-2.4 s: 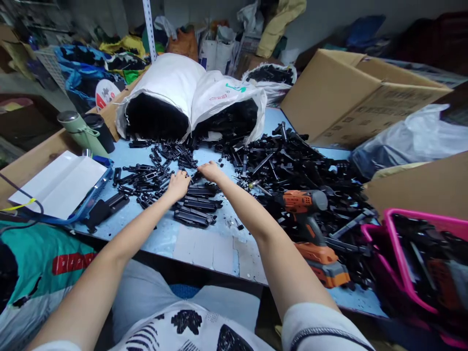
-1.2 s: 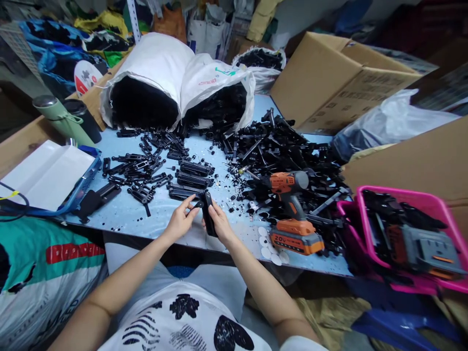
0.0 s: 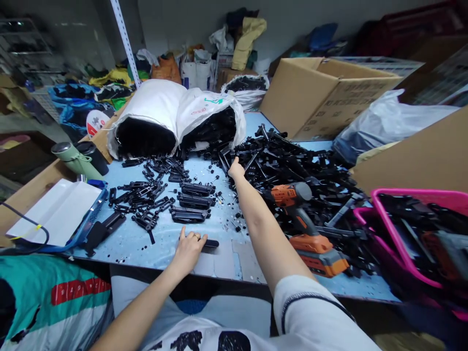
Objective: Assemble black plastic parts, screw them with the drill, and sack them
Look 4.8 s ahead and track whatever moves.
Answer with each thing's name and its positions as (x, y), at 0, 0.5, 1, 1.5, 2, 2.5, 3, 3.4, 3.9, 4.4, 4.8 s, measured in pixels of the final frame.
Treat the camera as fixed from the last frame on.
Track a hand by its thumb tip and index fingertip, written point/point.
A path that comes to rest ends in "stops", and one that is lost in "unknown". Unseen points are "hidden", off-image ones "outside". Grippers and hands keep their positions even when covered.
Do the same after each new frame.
black plastic channel piece: (205, 244) (189, 244) (190, 244) (189, 246) (195, 246) (199, 248) (200, 249) (199, 249) (203, 248) (196, 250) (202, 260)
black plastic flanged bracket: hidden (225, 228) (219, 258) (222, 255) (236, 257) (236, 257) (236, 257) (236, 257) (226, 258) (226, 259) (220, 269)
left hand: (197, 243)/(207, 237) (207, 247)/(211, 240) (209, 246)/(212, 240) (213, 259)/(208, 243) (241, 230)/(242, 226) (180, 238)/(178, 239) (185, 244)/(182, 244) (186, 243)/(182, 244) (208, 263)/(211, 246) (217, 262)/(214, 249) (205, 259)/(199, 259)
right hand: (229, 167)/(237, 159) (226, 239)/(223, 230) (222, 261)/(225, 255) (220, 256)/(220, 250) (242, 216)/(237, 213) (234, 223)/(232, 221) (218, 249)/(219, 250) (216, 253)/(212, 250) (221, 264)/(217, 244) (224, 266)/(216, 248) (225, 276)/(236, 265)

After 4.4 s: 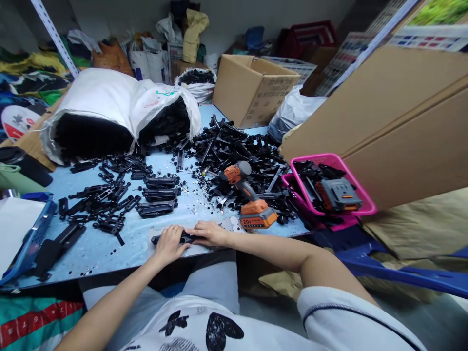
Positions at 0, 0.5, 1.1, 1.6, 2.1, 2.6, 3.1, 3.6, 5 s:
black plastic channel piece: (170, 239) (175, 245) (185, 264) hidden hidden hidden hidden hidden hidden
black plastic flanged bracket: (196, 238) (191, 246) (192, 264) hidden hidden hidden hidden hidden hidden
black plastic channel piece: hidden hidden hidden (183, 150) (184, 204) (181, 227) (173, 219) (172, 232) (163, 237)
left hand: (188, 242)/(184, 232) (175, 242)/(171, 245) (172, 274)/(178, 243) (144, 209)/(143, 202) (132, 210)/(131, 203) (158, 221)/(161, 215) (158, 226)/(160, 213) (156, 234)/(147, 224) (183, 237)/(180, 220)
right hand: (194, 243)/(186, 231) (194, 249)/(204, 239) (159, 232)/(157, 218) (176, 161)/(182, 154) (178, 210)/(177, 200) (177, 232)/(172, 221) (167, 227)/(161, 211) (172, 184)/(170, 178) (193, 247)/(196, 242)

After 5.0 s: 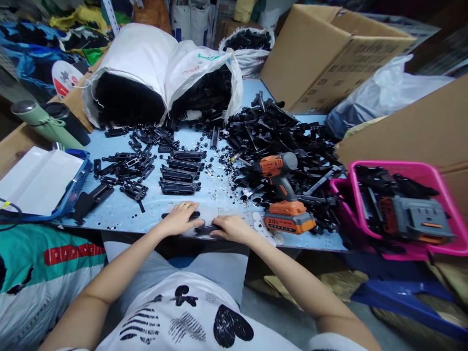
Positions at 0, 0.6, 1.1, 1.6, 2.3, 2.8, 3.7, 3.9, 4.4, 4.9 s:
black plastic channel piece: (181, 215) (177, 219) (179, 219) (193, 219) (193, 217) (191, 217) (194, 218) (191, 217) (191, 220) (194, 284)
black plastic flanged bracket: (210, 229) (208, 222) (209, 221) (219, 227) (219, 227) (219, 227) (219, 227) (215, 230) (215, 225) (206, 298)
left hand: (202, 221)/(201, 204) (200, 230)/(197, 214) (205, 232)/(201, 214) (215, 169)/(214, 171) (176, 210)/(176, 213) (175, 216)/(180, 211) (190, 227)/(192, 212) (205, 235)/(206, 215) (202, 232)/(201, 215) (181, 272)/(191, 273)
right hand: (210, 234)/(214, 229) (204, 227)/(208, 222) (209, 226)/(214, 221) (231, 189)/(232, 187) (219, 195)/(216, 194) (210, 217)/(208, 221) (279, 264)/(282, 264) (218, 237)/(218, 219) (214, 228)/(218, 217) (224, 288)/(217, 276)

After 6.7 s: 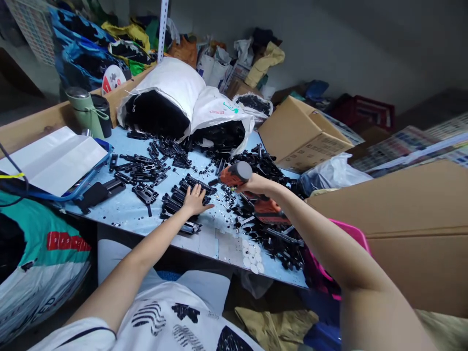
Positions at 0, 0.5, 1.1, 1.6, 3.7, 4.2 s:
orange cordless drill: (250, 190) (218, 164) (212, 170) hidden hidden (242, 191)
left hand: (213, 204)/(205, 189) (217, 208)/(208, 191) (216, 208)/(208, 192) (205, 228)/(197, 205) (202, 192)/(203, 183) (204, 198)/(204, 189)
right hand: (232, 188)/(235, 185) (210, 171)/(212, 170) (204, 179)/(204, 176) unknown

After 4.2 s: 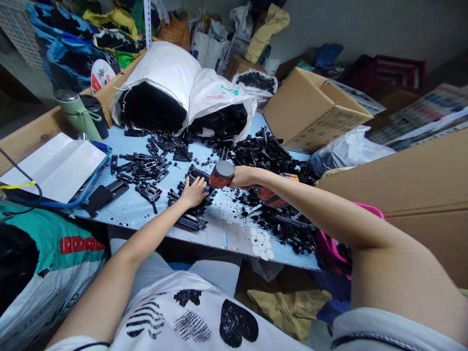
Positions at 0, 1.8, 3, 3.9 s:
orange cordless drill: (245, 181) (262, 232) (284, 200) (284, 200)
left hand: (207, 192)/(207, 182) (194, 223)/(193, 205) (174, 221)/(170, 211) (174, 217)/(161, 204)
right hand: (233, 189)/(233, 189) (251, 235)/(248, 227) (203, 180)/(202, 176) (203, 178)/(203, 173)

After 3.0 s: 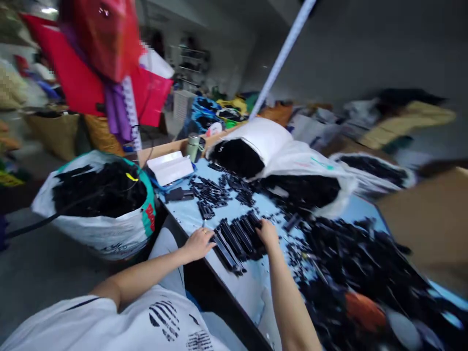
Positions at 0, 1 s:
left hand: (216, 242)/(215, 231) (216, 239)/(212, 222)

